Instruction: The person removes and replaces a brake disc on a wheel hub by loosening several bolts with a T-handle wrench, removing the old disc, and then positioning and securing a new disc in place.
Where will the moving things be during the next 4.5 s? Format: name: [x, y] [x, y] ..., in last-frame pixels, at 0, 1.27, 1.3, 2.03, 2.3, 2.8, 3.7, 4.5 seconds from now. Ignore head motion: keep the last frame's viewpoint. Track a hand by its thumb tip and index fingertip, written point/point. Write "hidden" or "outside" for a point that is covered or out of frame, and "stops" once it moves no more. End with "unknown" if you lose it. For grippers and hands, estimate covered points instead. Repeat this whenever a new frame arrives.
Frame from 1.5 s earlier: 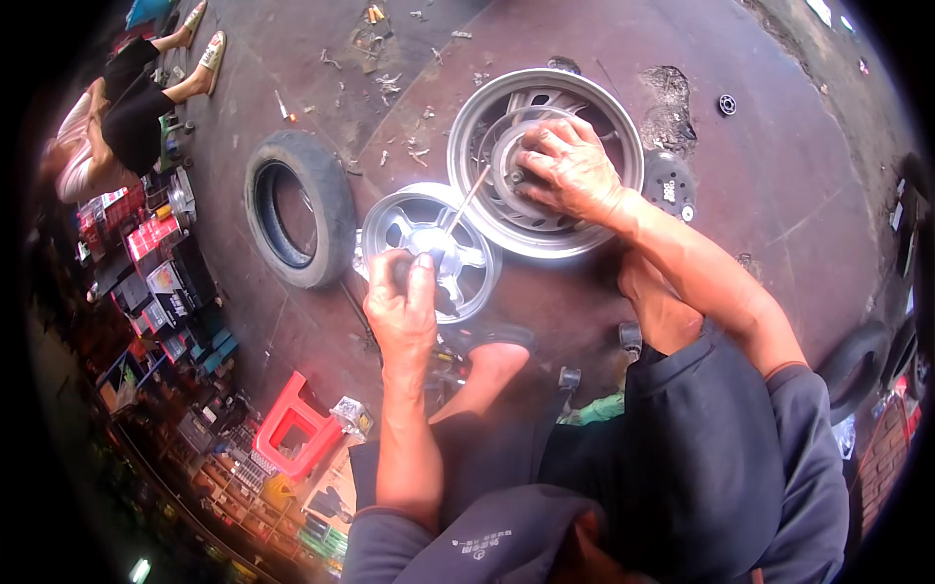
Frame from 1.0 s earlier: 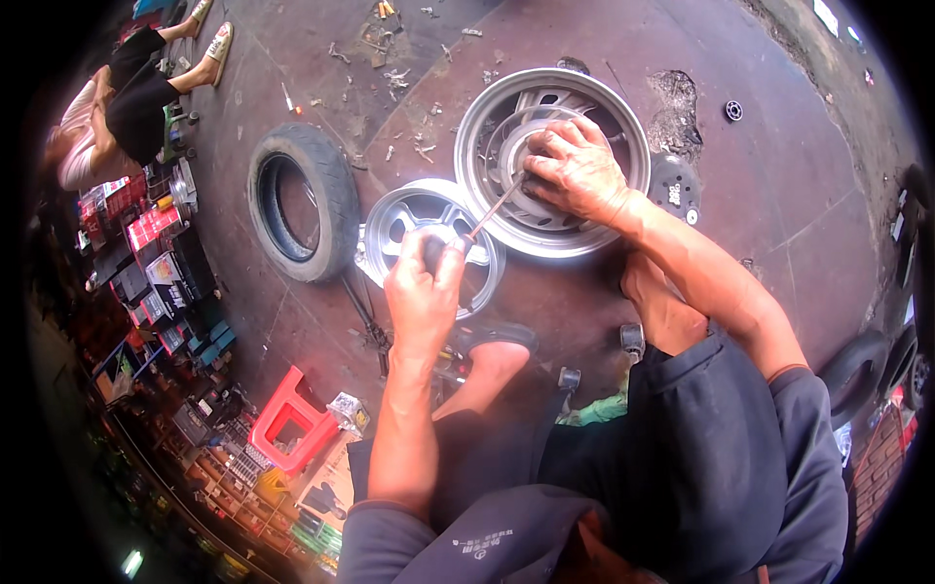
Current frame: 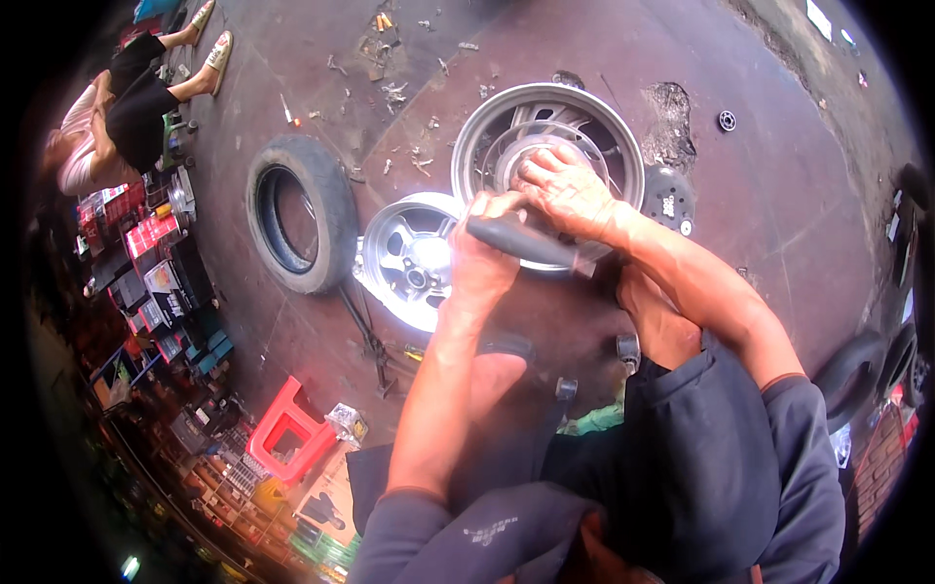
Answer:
T-handle wrench with black and orange grip: [520, 239] [480, 219] [470, 224] [389, 272] [410, 262] [463, 186] [538, 153] [519, 141]
left hand: [522, 215]/[524, 189] [516, 192]/[506, 183] [514, 193]/[504, 185] [407, 256]/[410, 254] [441, 239]/[440, 230] [521, 169]/[507, 153] [537, 202]/[537, 147] [557, 224]/[569, 178]
right hand: [537, 200]/[526, 182] [536, 194]/[520, 173] [535, 195]/[517, 174] [563, 298]/[553, 294] [572, 287]/[548, 275] [577, 168]/[576, 118] [551, 167]/[547, 147] [566, 158]/[558, 140]

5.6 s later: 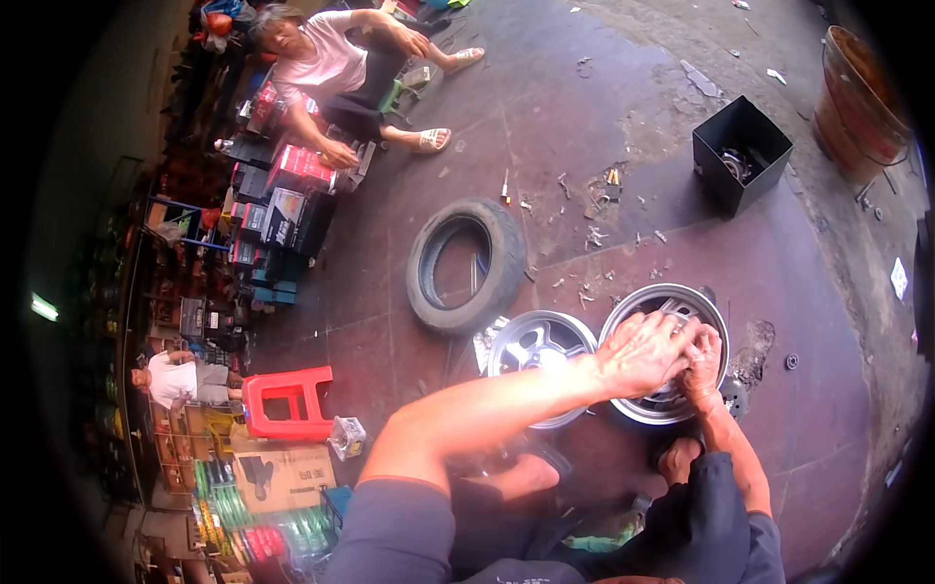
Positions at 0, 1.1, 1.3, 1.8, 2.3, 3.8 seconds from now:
left hand: [685, 358]/[688, 326] [691, 340]/[683, 322] [680, 374]/[690, 330] [761, 442]/[765, 433] [677, 384]/[689, 371] [665, 401]/[700, 353]

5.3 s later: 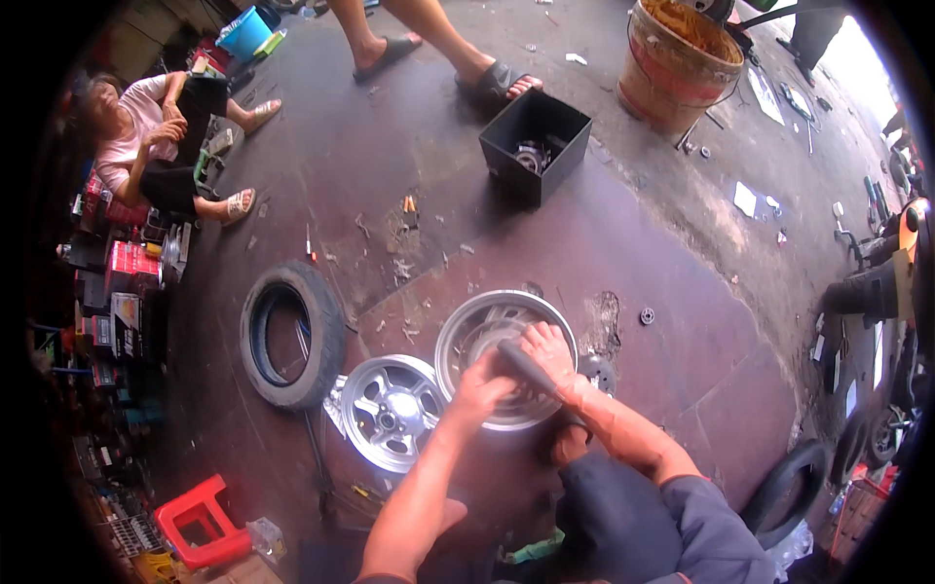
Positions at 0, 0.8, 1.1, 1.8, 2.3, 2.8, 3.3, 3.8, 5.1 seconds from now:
T-handle wrench with black and orange grip: [526, 368] [489, 344] [479, 367] [481, 362] [487, 358] [483, 373] [439, 369] [447, 410] [370, 372]
round steel brake disc: [504, 358] [504, 358] [504, 358] [504, 358] [504, 358] [504, 358] [504, 358] [504, 358] [458, 356]
left hand: [512, 363]/[519, 340] [513, 351]/[513, 342] [511, 353]/[506, 349] [509, 346]/[499, 343] [500, 352]/[505, 342] [510, 351]/[506, 341] [487, 346]/[480, 351] [454, 392]/[453, 386] [402, 375]/[402, 373]
right hand: [523, 353]/[518, 341] [536, 353]/[544, 322] [530, 350]/[542, 318] [507, 360]/[510, 340] [511, 358]/[505, 338] [517, 355]/[511, 335] [510, 356]/[511, 337] [518, 355]/[511, 339] [584, 323]/[576, 332]

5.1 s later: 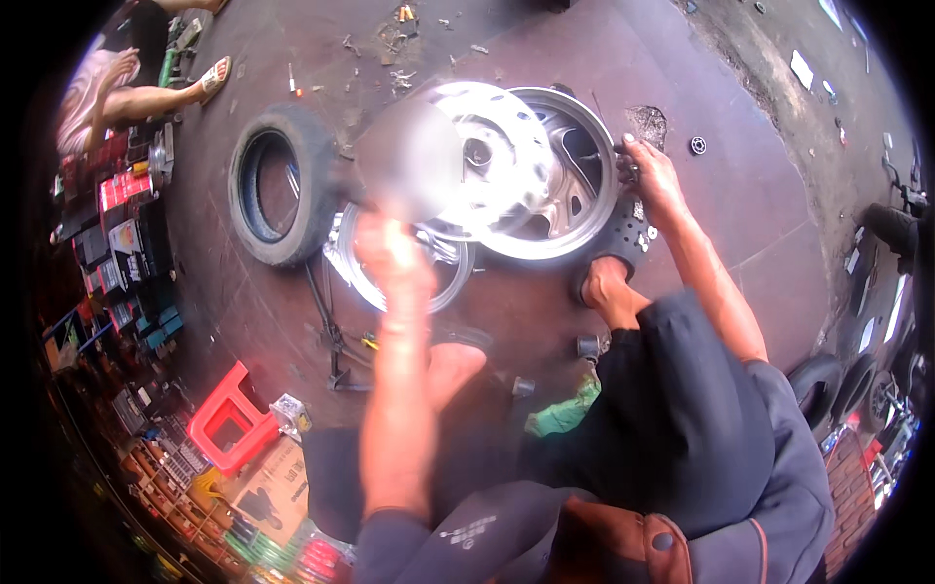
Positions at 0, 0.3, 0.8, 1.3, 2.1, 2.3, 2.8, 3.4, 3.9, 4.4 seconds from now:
T-handle wrench with black and orange grip: [358, 193] [164, 351] [286, 348] [350, 282] [367, 276] [369, 281] [360, 275] stops
round steel brake disc: [470, 158] [224, 322] [342, 320] [402, 260] [408, 249] stops
left hand: [399, 191]/[399, 189] [170, 341]/[170, 323] [312, 347]/[310, 341] [372, 283]/[371, 275] [385, 279]/[389, 275] [388, 286]/[391, 281] [373, 278]/[377, 273] [379, 277]/[380, 273] [379, 277]/[379, 272] [384, 281]/[385, 277]
right hand: [627, 135]/[616, 147] [686, 170]/[679, 178] outside/[695, 3] [415, 227]/[430, 223] [411, 209]/[430, 203] [398, 204]/[420, 198] [421, 222]/[441, 217] [422, 220]/[443, 218] stops

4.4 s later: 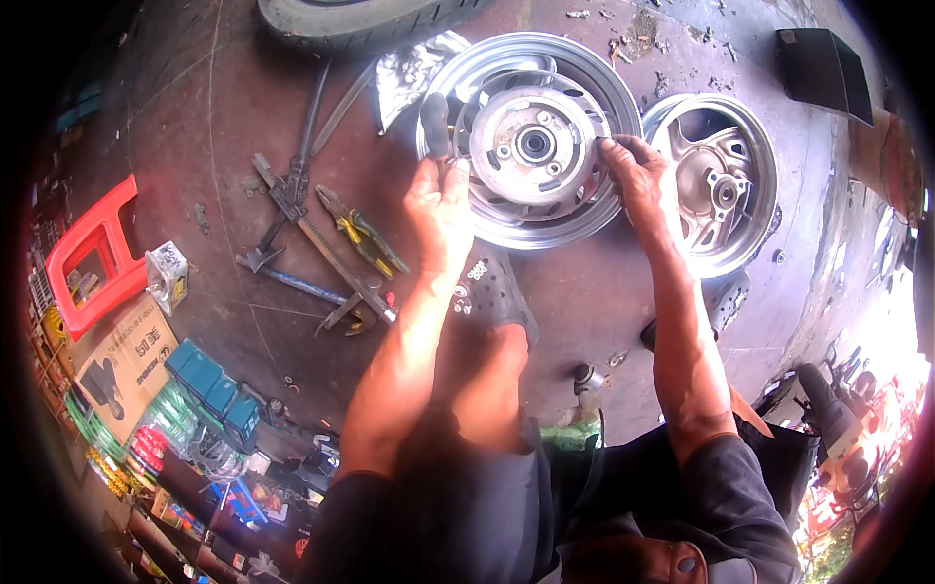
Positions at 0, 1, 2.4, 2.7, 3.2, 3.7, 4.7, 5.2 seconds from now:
T-handle wrench with black and orange grip: [435, 134] [344, 159] [384, 289] [376, 288] [449, 352] [387, 271] [364, 225] [357, 236]
small steel bolt: hidden [596, 171] [565, 175] [559, 178] [556, 178] [543, 157] [550, 146] [544, 163]
left hand: [463, 161]/[463, 156] [361, 193]/[400, 168] [485, 244]/[484, 220] [481, 245]/[477, 224] [520, 275]/[537, 258] [473, 218]/[469, 199] [433, 188]/[428, 170] [436, 202]/[431, 180]
right hand: [609, 140]/[603, 144] [624, 170]/[611, 156] [582, 167]/[548, 158] [583, 168]/[550, 163] [575, 171]/[545, 164] [567, 153]/[539, 160] [565, 151]/[564, 143] [568, 157]/[558, 154]

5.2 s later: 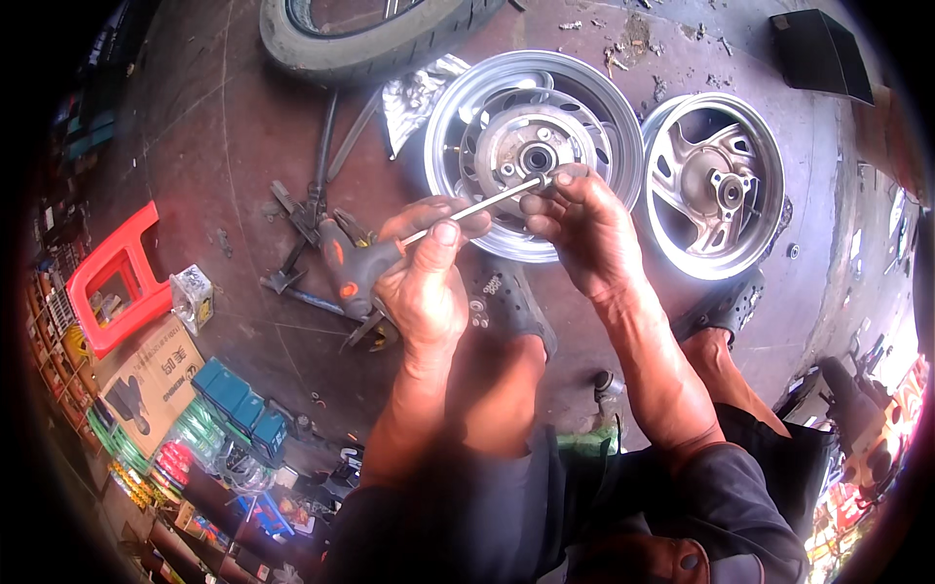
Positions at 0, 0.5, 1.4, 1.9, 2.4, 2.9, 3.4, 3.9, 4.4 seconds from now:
T-handle wrench with black and orange grip: [373, 260] [434, 307] [444, 156] [539, 136] [538, 125] [562, 117] [541, 147] [531, 150] [457, 141]
round steel brake disc: [536, 159] [536, 159] [536, 159] [544, 162] [555, 181] stops
left hand: [444, 226]/[438, 205] [508, 243]/[504, 225] [513, 146]/[511, 131] [544, 155]/[564, 139] [550, 140]/[562, 126] [548, 148]/[579, 103] [548, 141]/[556, 121] [541, 146]/[542, 128] [518, 153]/[516, 126]
right hand: [569, 172]/[560, 169] [558, 172]/[547, 167] [616, 165]/[640, 143] [587, 123]/[580, 113] [604, 147]/[614, 87] [549, 154]/[558, 114] [553, 158]/[559, 102] [542, 142]/[554, 99] [525, 176]/[539, 111]

